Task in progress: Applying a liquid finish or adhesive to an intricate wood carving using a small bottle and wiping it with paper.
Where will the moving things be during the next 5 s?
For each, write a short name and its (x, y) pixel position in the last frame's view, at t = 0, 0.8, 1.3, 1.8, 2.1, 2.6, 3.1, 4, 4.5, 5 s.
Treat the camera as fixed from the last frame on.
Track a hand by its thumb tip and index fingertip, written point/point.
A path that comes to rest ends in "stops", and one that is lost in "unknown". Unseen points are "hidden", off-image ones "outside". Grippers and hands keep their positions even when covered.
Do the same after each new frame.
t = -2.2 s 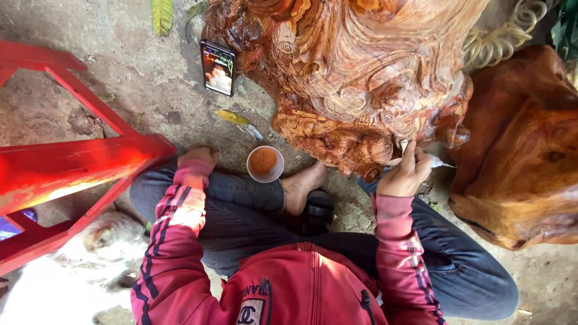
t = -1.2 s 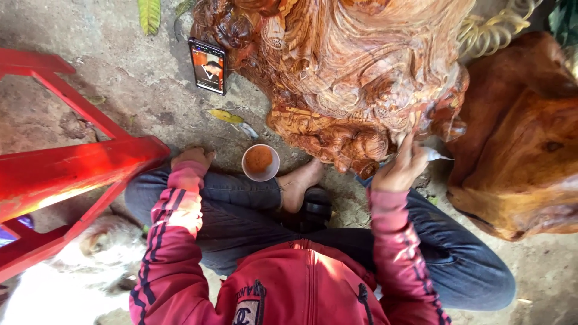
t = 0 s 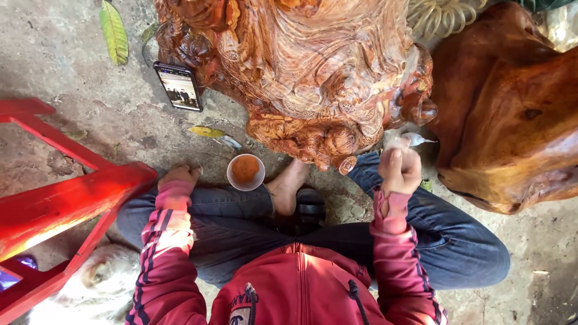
small folded piece of sandpaper: (394, 144) (388, 136) (395, 137) (402, 118) (397, 133) (401, 121) (393, 131) (389, 139) (391, 138) (395, 129)
right hand: (394, 152)/(388, 156) (377, 131)/(388, 135) (385, 138)/(396, 143) (395, 119)/(405, 125) (389, 132)/(398, 138) (395, 119)/(407, 125) (389, 132)/(390, 145) (380, 137)/(394, 139) (383, 137)/(394, 142) (392, 129)/(394, 144)

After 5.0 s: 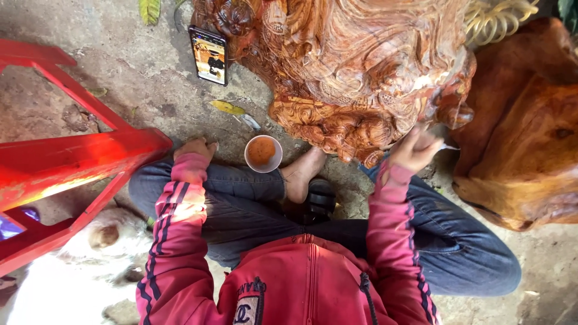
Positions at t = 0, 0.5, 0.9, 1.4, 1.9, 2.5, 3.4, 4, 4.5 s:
small folded piece of sandpaper: (424, 127) (425, 121) (423, 115) (409, 127) (421, 117) (419, 130) (428, 116) (417, 130) (420, 136)
right hand: (420, 127)/(420, 143) (420, 117)/(436, 120) (416, 113)/(428, 118) (401, 125)/(411, 129) (409, 119)/(419, 125) (408, 130)/(414, 136) (417, 117)/(428, 123) (410, 129)/(419, 136) (413, 135)/(421, 137)

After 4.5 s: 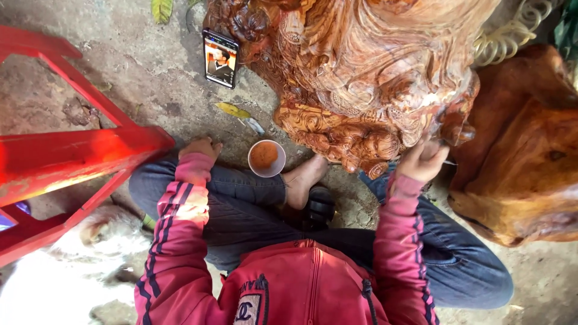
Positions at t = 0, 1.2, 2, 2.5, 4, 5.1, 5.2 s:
small folded piece of sandpaper: (428, 140) (433, 123) (423, 134) (432, 122) (432, 117) (426, 131) (430, 118)
right hand: (421, 139)/(430, 141) (428, 122)/(428, 140) (416, 134)/(428, 140) (423, 124)/(432, 131) (423, 117)/(442, 123) (415, 128)/(427, 135) (424, 120)/(437, 125)

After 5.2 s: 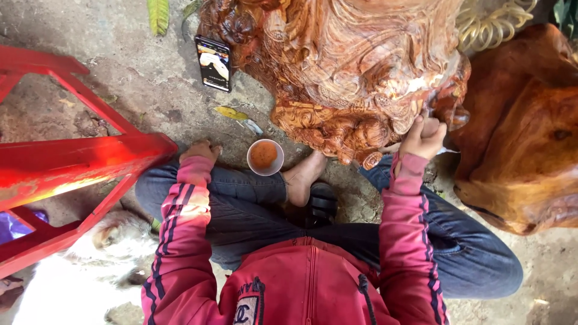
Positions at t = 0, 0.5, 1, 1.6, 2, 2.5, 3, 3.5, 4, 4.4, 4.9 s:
small folded piece of sandpaper: (424, 115) (420, 128) (388, 187) (325, 177) (327, 183) (322, 181) (323, 190) (319, 194) (325, 199) (338, 198) (396, 174)
left hand: (219, 146)/(208, 144) (217, 146)/(206, 144) (277, 175)/(276, 159) (321, 181)/(319, 179) (314, 181)/(318, 166) (311, 182)/(306, 161) (308, 183)/(314, 159) (301, 181)/(315, 185) (320, 201)/(325, 189) (327, 195)/(330, 191) (296, 165)/(296, 148)
right hand: (418, 117)/(431, 122) (410, 125)/(426, 132) (400, 179)/(388, 198) (350, 188)/(344, 169) (337, 184)/(335, 192) (336, 185)/(336, 193) (333, 191)/(338, 201) (337, 193)/(331, 173) (328, 201)/(318, 185) (339, 206)/(329, 192) (404, 172)/(394, 161)

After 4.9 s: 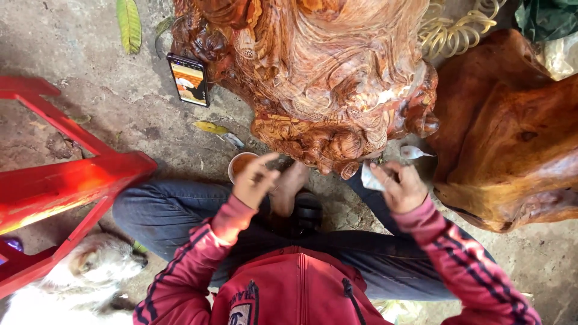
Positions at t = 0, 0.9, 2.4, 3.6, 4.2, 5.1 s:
small folded piece of sandpaper: (372, 177) (368, 159) (370, 156) (371, 155) (377, 158) (365, 156)
left hand: (277, 172)/(276, 155) (192, 156)/(183, 165) (187, 162)/(187, 169) (184, 159)/(184, 167) (183, 159)/(181, 168) (175, 160)/(179, 166)
right hand: (380, 175)/(370, 164) (376, 153)/(363, 143) (383, 150)/(369, 140) (382, 148)/(369, 141) (381, 150)/(370, 143) (378, 148)/(362, 141)

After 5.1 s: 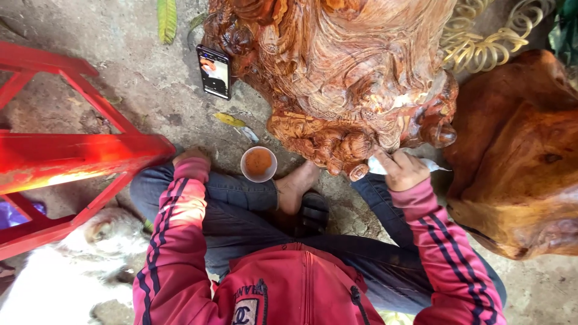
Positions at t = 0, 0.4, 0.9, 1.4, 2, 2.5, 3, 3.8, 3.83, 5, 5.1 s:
small folded piece of sandpaper: (377, 164) (378, 164) (390, 167) (412, 166) (383, 154) (373, 161) (395, 164) (370, 161) (369, 161) (380, 181) (396, 186)
left hand: (192, 153)/(195, 159) (200, 154)/(201, 162) (199, 152)/(202, 164) (205, 154)/(201, 161) stops
right hand: (391, 157)/(376, 149) (392, 157)/(376, 149) (403, 164)/(387, 152) (417, 163)/(408, 148) (391, 152)/(382, 135) (390, 155)/(373, 144) (394, 157)/(402, 142) (384, 151)/(375, 141) (384, 153)/(375, 142) (377, 174)/(379, 166) (389, 173)/(394, 160)

